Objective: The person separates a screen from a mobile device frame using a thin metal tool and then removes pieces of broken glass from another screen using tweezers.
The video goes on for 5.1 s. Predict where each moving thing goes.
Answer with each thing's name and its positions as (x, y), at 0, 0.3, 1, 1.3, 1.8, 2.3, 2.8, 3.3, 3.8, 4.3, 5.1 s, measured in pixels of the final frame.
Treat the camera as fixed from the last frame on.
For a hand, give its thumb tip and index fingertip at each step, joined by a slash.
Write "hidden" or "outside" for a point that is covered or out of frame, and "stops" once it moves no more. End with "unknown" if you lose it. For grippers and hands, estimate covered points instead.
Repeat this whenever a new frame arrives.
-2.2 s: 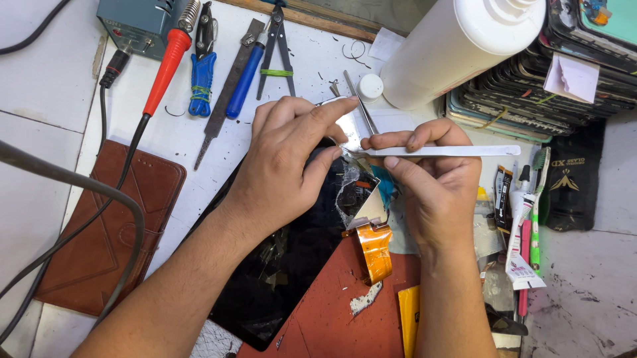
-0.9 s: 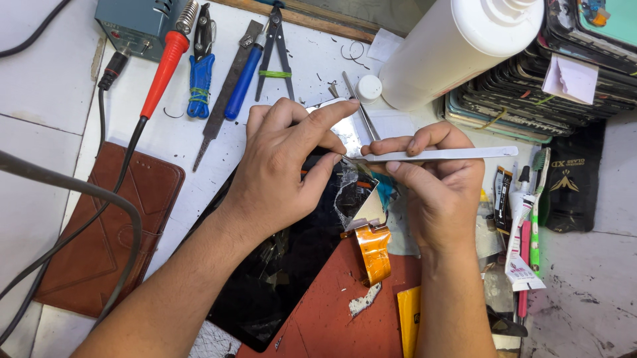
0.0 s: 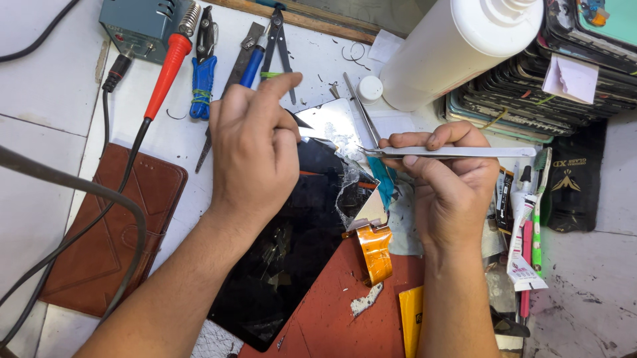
long silver curved-tip tweezers: (447, 152) (446, 151) (446, 151) (447, 150) (448, 148) (448, 147) (448, 146) (439, 143) (437, 140) (478, 156) (439, 147)
left hand: (274, 125)/(297, 79) (271, 119)/(305, 75) (273, 114)/(298, 101) (272, 104)/(305, 84) (278, 127)/(321, 78) (286, 135)/(327, 79) (281, 137)/(319, 75) (293, 132)/(323, 82) (319, 132)/(323, 96) (317, 139)/(312, 114) (321, 138)/(318, 118)
right hand: (414, 161)/(434, 140) (413, 158)/(433, 139) (411, 160)/(432, 139) (412, 158)/(432, 140) (412, 153)/(432, 136) (411, 149)/(429, 134) (410, 149)/(432, 131) (406, 135)/(417, 133) (402, 134)/(416, 133) (456, 141)/(466, 142) (408, 142)/(420, 140)

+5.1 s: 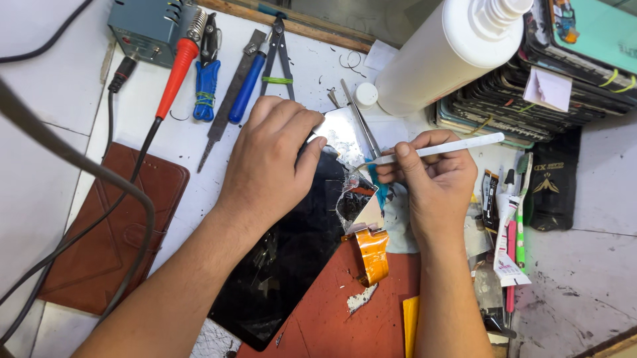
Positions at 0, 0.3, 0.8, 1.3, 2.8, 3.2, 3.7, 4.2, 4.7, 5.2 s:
left hand: (320, 140)/(318, 122) (320, 139)/(317, 122) (320, 140)/(317, 120) (321, 140)/(316, 122) (329, 136)/(319, 130) (307, 115)/(305, 107) (292, 108)/(296, 101) (306, 116)/(296, 118) (312, 117)/(293, 116) (312, 119)/(293, 119)

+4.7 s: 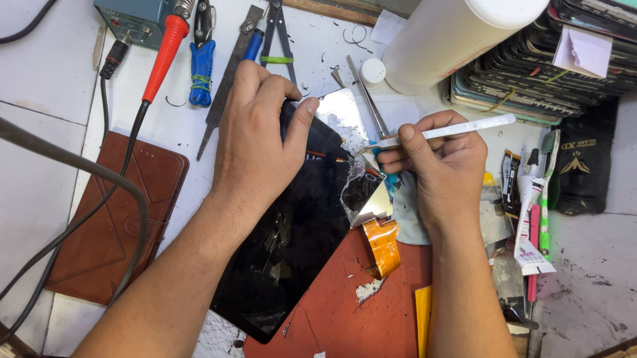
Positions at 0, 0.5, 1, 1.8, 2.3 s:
right hand: (405, 125)/(416, 128) (402, 130)/(415, 132) (402, 131)/(412, 133) (424, 119)/(429, 124) (404, 126)/(416, 127)

